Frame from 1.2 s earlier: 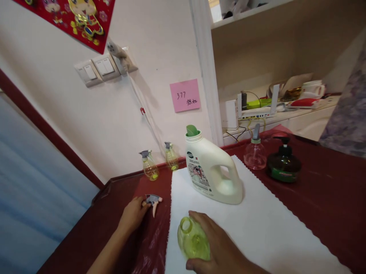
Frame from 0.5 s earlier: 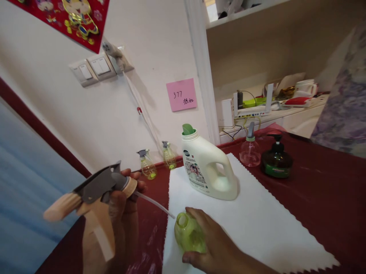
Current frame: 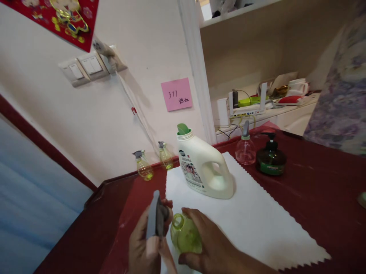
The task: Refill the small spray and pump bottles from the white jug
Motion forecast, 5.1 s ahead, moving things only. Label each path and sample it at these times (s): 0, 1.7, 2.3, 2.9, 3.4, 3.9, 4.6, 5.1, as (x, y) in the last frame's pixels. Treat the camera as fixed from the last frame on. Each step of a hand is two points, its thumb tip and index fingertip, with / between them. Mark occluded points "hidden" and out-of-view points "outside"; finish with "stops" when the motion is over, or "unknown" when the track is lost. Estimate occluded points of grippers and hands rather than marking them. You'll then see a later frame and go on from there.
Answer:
yellow translucent spray bottle body: (185, 234) (185, 233) (187, 235) (186, 240) (180, 242) stops
gray spray head with pink trigger: hidden hidden (167, 221) (179, 228) (174, 234) (174, 220) (175, 215) (177, 218)
right hand: (183, 267)/(183, 210) (182, 269)/(182, 209) (181, 267)/(181, 210) (193, 240)/(190, 190) (177, 220)/(165, 224) (176, 219)/(177, 224) (176, 217)/(183, 223) (178, 219)/(182, 226)

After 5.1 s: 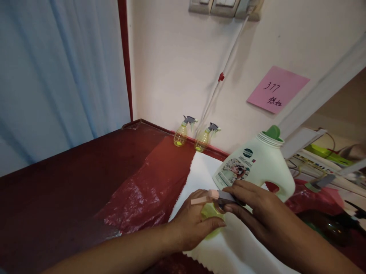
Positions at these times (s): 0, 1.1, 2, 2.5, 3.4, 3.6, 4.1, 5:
left hand: (225, 221)/(226, 210) (235, 219)/(221, 201) (233, 217)/(226, 203) (235, 223)/(223, 202) (234, 217)/(229, 204) (231, 214)/(229, 204) (235, 217)/(229, 203) (232, 217)/(228, 202)

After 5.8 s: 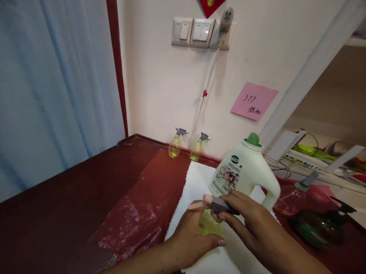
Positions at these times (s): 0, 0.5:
right hand: (221, 211)/(218, 216) (225, 216)/(217, 191)

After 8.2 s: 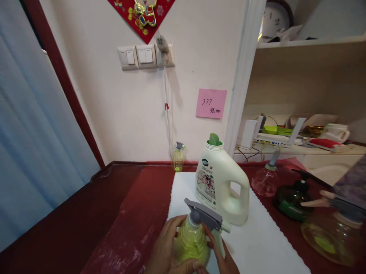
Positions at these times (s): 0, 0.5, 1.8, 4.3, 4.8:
yellow-green ribbed spray bottle body: (191, 244) (191, 242) (191, 245) (189, 238) (188, 235)
gray spray head with pale green trigger: (204, 216) (204, 214) (202, 213) outside outside
left hand: (197, 261)/(189, 218) (194, 260)/(189, 218) (196, 259)/(187, 220) (190, 247)/(180, 216) (188, 242)/(180, 214)
right hand: (200, 255)/(205, 226) (197, 259)/(201, 225) (208, 248)/(203, 226) outside (285, 225)/(280, 206)

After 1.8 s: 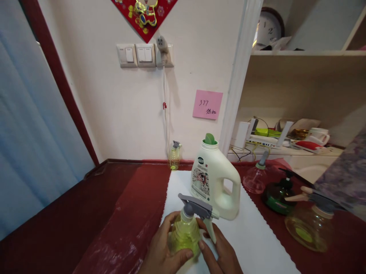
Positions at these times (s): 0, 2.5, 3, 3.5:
yellow-green ribbed spray bottle body: (185, 237) (184, 231) (183, 229) hidden
gray spray head with pale green trigger: (197, 208) (285, 268) (278, 260) hidden
left hand: (190, 250)/(182, 215) (185, 240)/(175, 211) (183, 235)/(175, 210) unknown
right hand: (201, 240)/(198, 221) outside/(292, 269) (270, 216)/(267, 200) (223, 178)/(228, 165)

